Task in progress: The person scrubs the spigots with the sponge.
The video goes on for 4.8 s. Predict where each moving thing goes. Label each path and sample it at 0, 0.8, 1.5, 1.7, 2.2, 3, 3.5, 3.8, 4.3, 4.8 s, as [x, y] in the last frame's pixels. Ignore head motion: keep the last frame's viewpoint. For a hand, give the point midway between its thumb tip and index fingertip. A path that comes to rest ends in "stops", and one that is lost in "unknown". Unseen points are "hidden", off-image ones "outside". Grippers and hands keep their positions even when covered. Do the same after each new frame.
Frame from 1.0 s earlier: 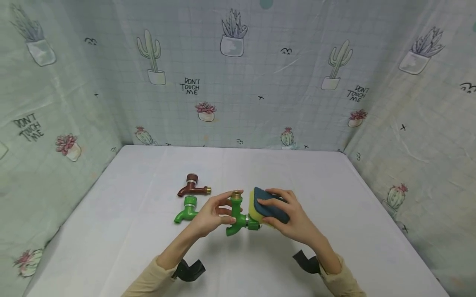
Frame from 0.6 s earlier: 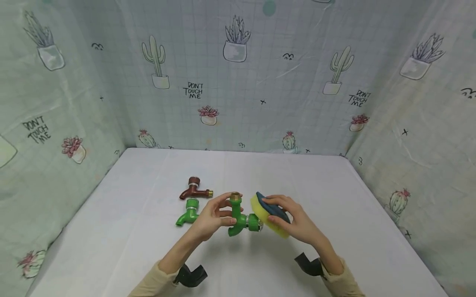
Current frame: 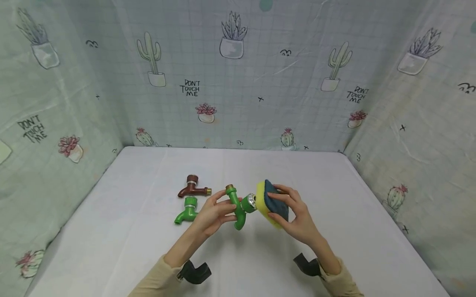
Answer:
green spigot: [240, 210] [240, 212] [240, 212] [241, 213] [253, 217] [253, 213] [249, 203] [246, 201] [247, 204] [246, 205]
blue and yellow sponge: [272, 203] [260, 207] [263, 211] [263, 207] [280, 195] [275, 205] [277, 209] [273, 211] [274, 208] [276, 201]
left hand: [233, 197] [238, 198] [236, 198] [236, 198] [243, 209] [243, 211] [238, 206] [236, 204] [242, 209] [242, 210]
right hand: [267, 207] [250, 219] [255, 223] [256, 219] [271, 203] [267, 213] [269, 219] [263, 222] [265, 219] [268, 210]

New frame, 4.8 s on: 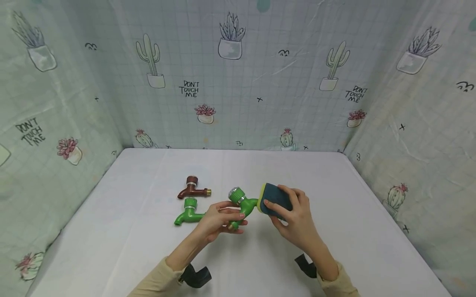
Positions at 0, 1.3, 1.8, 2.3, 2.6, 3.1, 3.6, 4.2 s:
green spigot: [245, 206] [234, 188] [234, 197] [234, 202] stops
blue and yellow sponge: [275, 201] [292, 207] [292, 207] [291, 207] [287, 207] [288, 209] [290, 209] [293, 203]
left hand: [241, 211] [226, 193] [225, 199] [225, 197] [218, 193] [213, 192] [210, 192] [196, 189]
right hand: [267, 210] [282, 213] [281, 212] [281, 214] [279, 214] [279, 215] [281, 215] [286, 207]

